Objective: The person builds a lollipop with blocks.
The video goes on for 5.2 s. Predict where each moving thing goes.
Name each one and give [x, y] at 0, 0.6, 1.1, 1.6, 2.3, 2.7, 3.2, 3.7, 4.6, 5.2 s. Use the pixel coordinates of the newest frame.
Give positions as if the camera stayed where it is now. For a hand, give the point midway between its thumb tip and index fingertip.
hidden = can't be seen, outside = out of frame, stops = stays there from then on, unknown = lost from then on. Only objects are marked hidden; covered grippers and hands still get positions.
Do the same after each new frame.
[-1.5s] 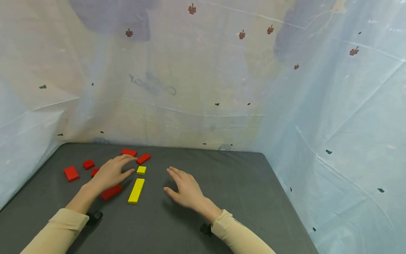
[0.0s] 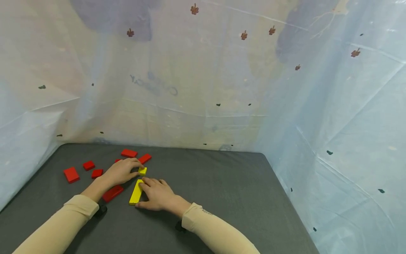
long yellow block: [136, 192] [140, 193] [155, 195] [177, 202] [184, 207] [186, 202] [186, 199] stops
small yellow square block: [143, 171] [145, 171] [159, 169] [175, 172] [186, 179] [185, 179] [186, 179] [186, 179] [186, 182] [186, 183]
left hand: [138, 173] [140, 173] [154, 172] [171, 173] [182, 180] [183, 181] [182, 179] [182, 179] [181, 184] [181, 185]
right hand: [133, 195] [137, 195] [153, 198] [174, 205] [180, 208] [183, 204] [183, 201] [182, 202] [183, 205] [183, 206]

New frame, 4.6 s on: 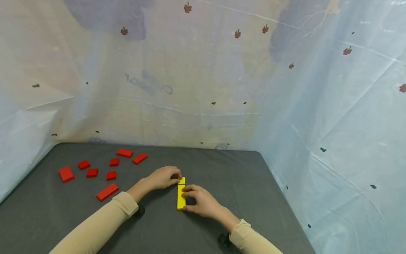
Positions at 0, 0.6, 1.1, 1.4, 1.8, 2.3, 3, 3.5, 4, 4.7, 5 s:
red rectangular block: [140, 158] [140, 158] [140, 158] [140, 158] [140, 158] [140, 158] [141, 158] [146, 156] [168, 157] [181, 167] [182, 172]
left hand: [177, 183] [177, 184] [170, 175] [152, 167] [140, 162] [137, 160] [136, 161] [141, 159] [162, 160] [175, 171] [176, 175]
right hand: [178, 204] [178, 204] [181, 191] [180, 190] [179, 192] [179, 196] unknown

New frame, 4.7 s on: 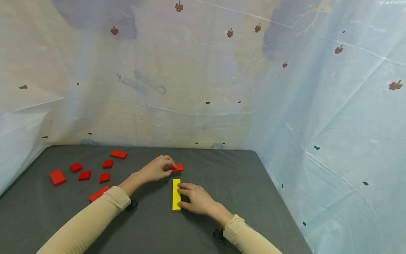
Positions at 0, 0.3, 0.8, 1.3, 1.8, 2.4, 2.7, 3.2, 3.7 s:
red rectangular block: [176, 168] [177, 173] [177, 175] stops
left hand: [170, 172] [171, 176] [171, 179] [171, 180] [171, 179] [143, 173] [123, 181] [101, 199] [100, 201]
right hand: [174, 198] [174, 198] [174, 198] [175, 198] [175, 196] [175, 189] stops

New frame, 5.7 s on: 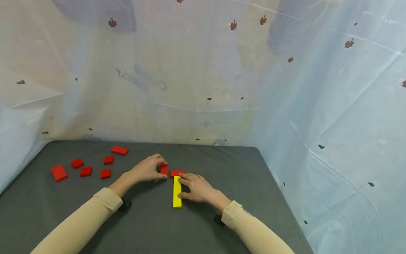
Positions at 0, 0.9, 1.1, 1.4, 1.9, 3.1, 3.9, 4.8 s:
small red square block: [106, 174] [106, 174] [106, 174] [106, 174] hidden [106, 173] [124, 166] [161, 162]
left hand: [164, 173] [167, 173] [167, 172] [165, 169] [131, 163] [103, 176] [120, 169] [158, 165]

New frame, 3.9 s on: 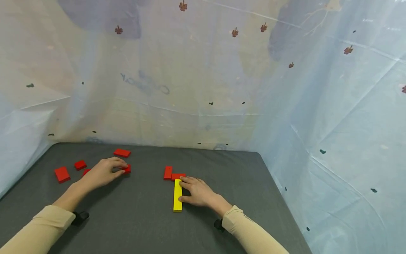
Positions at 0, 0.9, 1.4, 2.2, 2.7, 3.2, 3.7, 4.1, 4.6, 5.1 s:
small red square block: [126, 169] [163, 165] [174, 169] stops
left hand: [122, 171] [159, 168] [171, 171] [173, 172] [172, 173] [160, 163] [130, 159] [110, 163] stops

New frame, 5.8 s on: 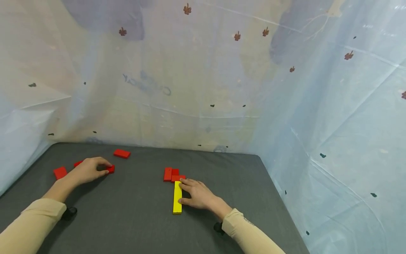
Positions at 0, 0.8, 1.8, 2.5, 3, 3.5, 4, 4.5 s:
small red square block: [110, 169] [129, 164] [166, 162] [182, 167] [183, 171] stops
left hand: [106, 171] [124, 166] [162, 165] [179, 169] [180, 172] [180, 173] [175, 171] [165, 175]

